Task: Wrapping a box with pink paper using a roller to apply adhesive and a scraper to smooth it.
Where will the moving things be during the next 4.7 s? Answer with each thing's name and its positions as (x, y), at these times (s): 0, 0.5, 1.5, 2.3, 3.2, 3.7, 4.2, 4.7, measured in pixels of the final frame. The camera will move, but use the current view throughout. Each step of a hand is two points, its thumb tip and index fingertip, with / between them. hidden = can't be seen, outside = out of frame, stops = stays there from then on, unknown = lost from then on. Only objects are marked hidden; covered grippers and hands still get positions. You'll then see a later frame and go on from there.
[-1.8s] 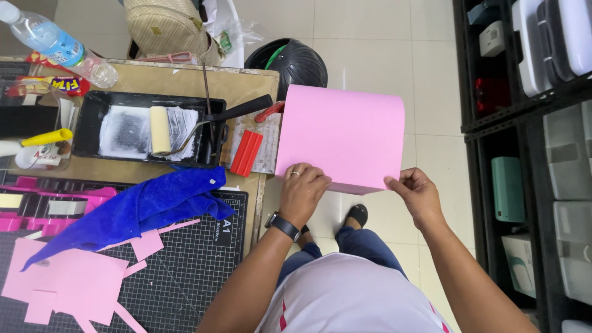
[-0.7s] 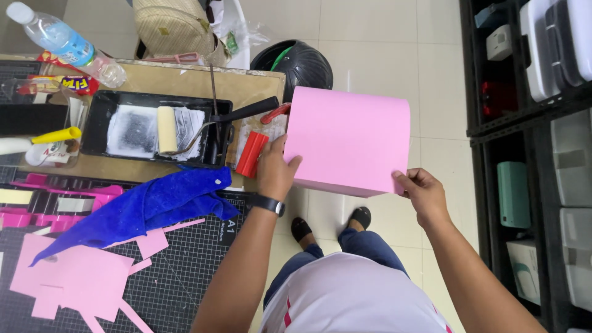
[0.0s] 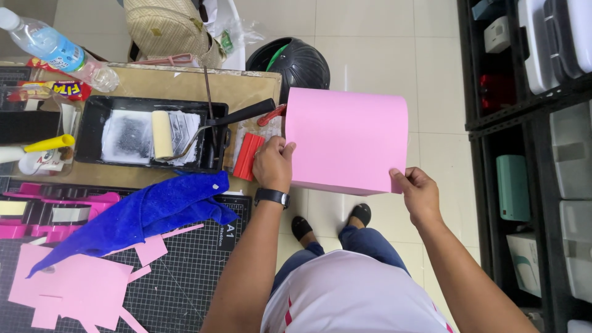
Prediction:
box wrapped in pink paper: (347, 141) (345, 140) (344, 138) (343, 141) (345, 156) (351, 153) (351, 144) (349, 147)
red plastic scraper: (247, 156) (247, 156) (247, 156) (247, 156) (248, 172) (257, 170) (256, 175) (321, 109)
left hand: (293, 146)/(285, 148) (292, 146)/(285, 148) (327, 177)/(325, 168) (324, 206)/(336, 186) (326, 203)/(309, 195) (302, 178)/(299, 181) (300, 168)/(291, 179) (348, 192)/(322, 183)
right hand: (394, 171)/(395, 179) (393, 170)/(395, 178) (392, 172)/(407, 168) (370, 191)/(372, 188) (244, 167)/(234, 167) (252, 172)/(246, 165) (254, 177)/(245, 168) (327, 112)/(321, 100)

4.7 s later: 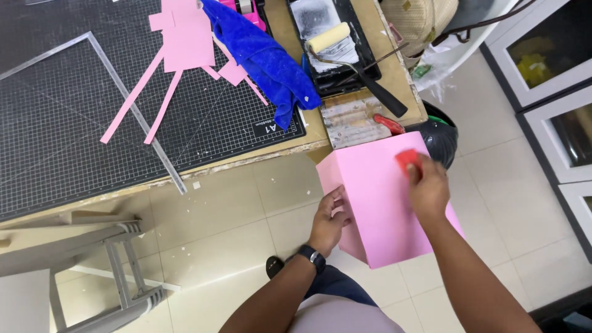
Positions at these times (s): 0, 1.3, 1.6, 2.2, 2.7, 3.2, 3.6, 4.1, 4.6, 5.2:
box wrapped in pink paper: (387, 199) (392, 204) (392, 203) (397, 196) (395, 199) (395, 216) (398, 220) (396, 211) stops
red plastic scraper: (409, 163) (411, 223) (438, 229) (358, 181) (441, 174) (387, 229) (404, 233) (434, 231) (435, 236) (398, 198)
left hand: (344, 215)/(342, 189) (343, 217)/(345, 191) (343, 214)/(344, 190) (347, 201)/(343, 192) (368, 201)/(339, 185) (367, 221)/(336, 202) (372, 227)/(383, 201) (406, 230)/(392, 198) (407, 230)/(393, 198) (404, 230)/(387, 198)
right hand: (409, 169)/(418, 159) (404, 241)/(411, 226) (428, 245)/(441, 226) (369, 197)/(374, 174) (440, 169)/(445, 158) (409, 232)/(396, 222) (426, 235)/(409, 222) (450, 231)/(433, 221) (452, 232)/(438, 225) (414, 194)/(401, 190)

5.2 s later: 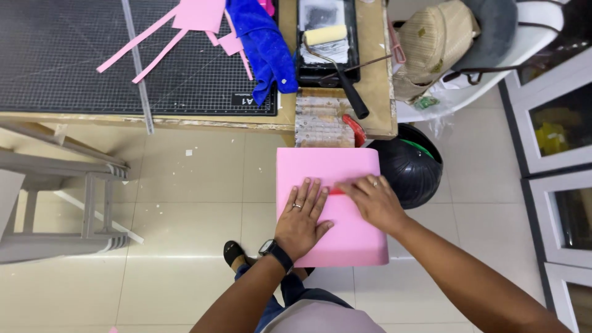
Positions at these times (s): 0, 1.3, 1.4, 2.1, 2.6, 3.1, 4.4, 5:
red plastic scraper: (338, 191) (297, 183) (292, 163) (287, 181) (291, 188) (282, 230) (295, 143) (305, 147)
left hand: (333, 223)/(327, 189) (294, 203)/(288, 187) (292, 203)/(289, 188) (281, 212)/(288, 193) (278, 213)/(286, 193) (278, 218)/(287, 193) (283, 205)/(286, 192) (293, 194)/(288, 187)
right hand: (350, 190)/(341, 183) (308, 186)/(297, 174) (304, 171)/(295, 158) (299, 190)/(292, 172) (301, 204)/(295, 188) (294, 233)/(287, 219) (302, 157)/(298, 135) (313, 159)/(307, 140)

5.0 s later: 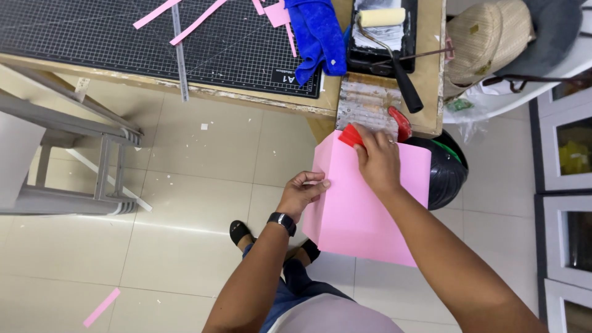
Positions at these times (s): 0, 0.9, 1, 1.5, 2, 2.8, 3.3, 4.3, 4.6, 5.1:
red plastic scraper: (352, 136) (347, 157) (343, 136) (359, 133) (352, 133) (374, 157) (371, 148) (333, 224) (382, 235) (378, 228)
left hand: (330, 183)/(324, 176) (337, 179)/(328, 172) (340, 179)/(326, 170) (341, 178)/(326, 156) (341, 179)/(327, 157) (340, 179)/(325, 157) (333, 188)/(325, 162) (344, 183)/(327, 167) stops
right hand: (357, 149)/(355, 129) (357, 165)/(352, 154) (352, 146)/(349, 133) (367, 142)/(365, 131) (360, 141)/(359, 130) (379, 163)/(383, 139) (376, 160)/(385, 146) (343, 250)/(355, 221) (371, 260)/(382, 237) (365, 245)/(379, 238)

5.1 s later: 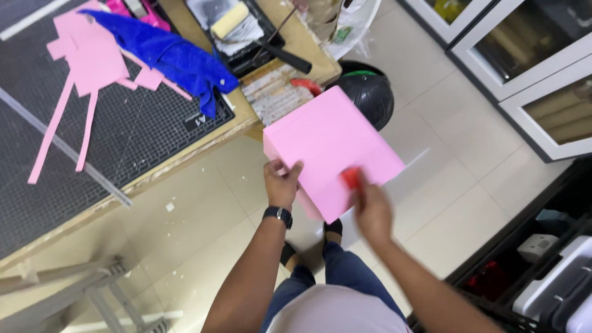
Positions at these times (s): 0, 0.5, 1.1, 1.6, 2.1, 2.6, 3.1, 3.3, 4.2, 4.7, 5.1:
box wrapped in pink paper: (331, 154) (334, 152) (335, 145) (335, 148) (334, 154) (326, 157) (313, 176) (314, 175) (323, 168) (319, 167) (315, 166)
red plastic scraper: (351, 178) (320, 196) (392, 156) (373, 169) (322, 200) (364, 147) (360, 169) (371, 165) (321, 107) (311, 113) (303, 112)
left hand: (303, 164)/(282, 165) (303, 164)/(282, 164) (355, 198)/(352, 164) (350, 197)/(347, 153) (316, 173)/(315, 148) (313, 178)/(310, 152) (345, 147)/(349, 137) (352, 143)/(347, 138) (329, 165)/(311, 141) stops
right hand: (352, 197)/(356, 183) (341, 210)/(338, 185) (394, 168)/(402, 147) (375, 186)/(376, 166) (338, 214)/(334, 193) (356, 155)/(370, 142) (359, 178)/(358, 150) (378, 172)/(369, 159) (334, 111)/(323, 105) (324, 114)/(312, 107) (314, 116)/(308, 110)

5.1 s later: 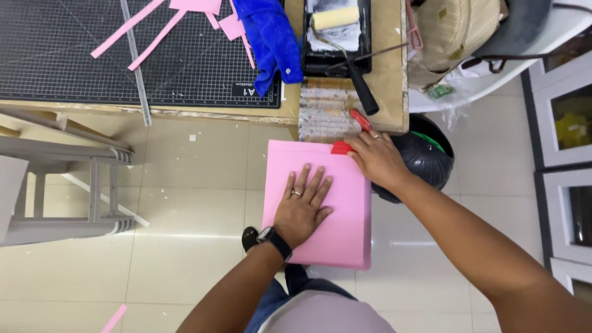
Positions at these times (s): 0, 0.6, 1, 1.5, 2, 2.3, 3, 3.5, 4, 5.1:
box wrapped in pink paper: (317, 203) (317, 201) (319, 203) (321, 204) (338, 207) (337, 204) (338, 207) (341, 204) (340, 206) (342, 212)
red plastic scraper: (341, 147) (318, 142) (315, 144) (312, 140) (296, 152) (298, 220) (290, 241) (311, 247) (359, 238) (400, 230)
left hand: (334, 213)/(333, 181) (333, 211)/(331, 179) (305, 208)/(257, 170) (296, 205)/(270, 176) (280, 194)/(290, 182) (274, 190)/(291, 180) (274, 189)/(290, 180) (303, 191)/(292, 182) (307, 192)/(291, 181) (304, 200)/(292, 167)
right hand: (349, 157)/(348, 148) (326, 152)/(323, 139) (323, 155)/(324, 146) (319, 153)/(318, 140) (306, 164)/(305, 154) (309, 221)/(303, 213) (306, 242)/(299, 234) (326, 253)/(318, 238) (361, 254)/(366, 243) (393, 233)/(404, 225)

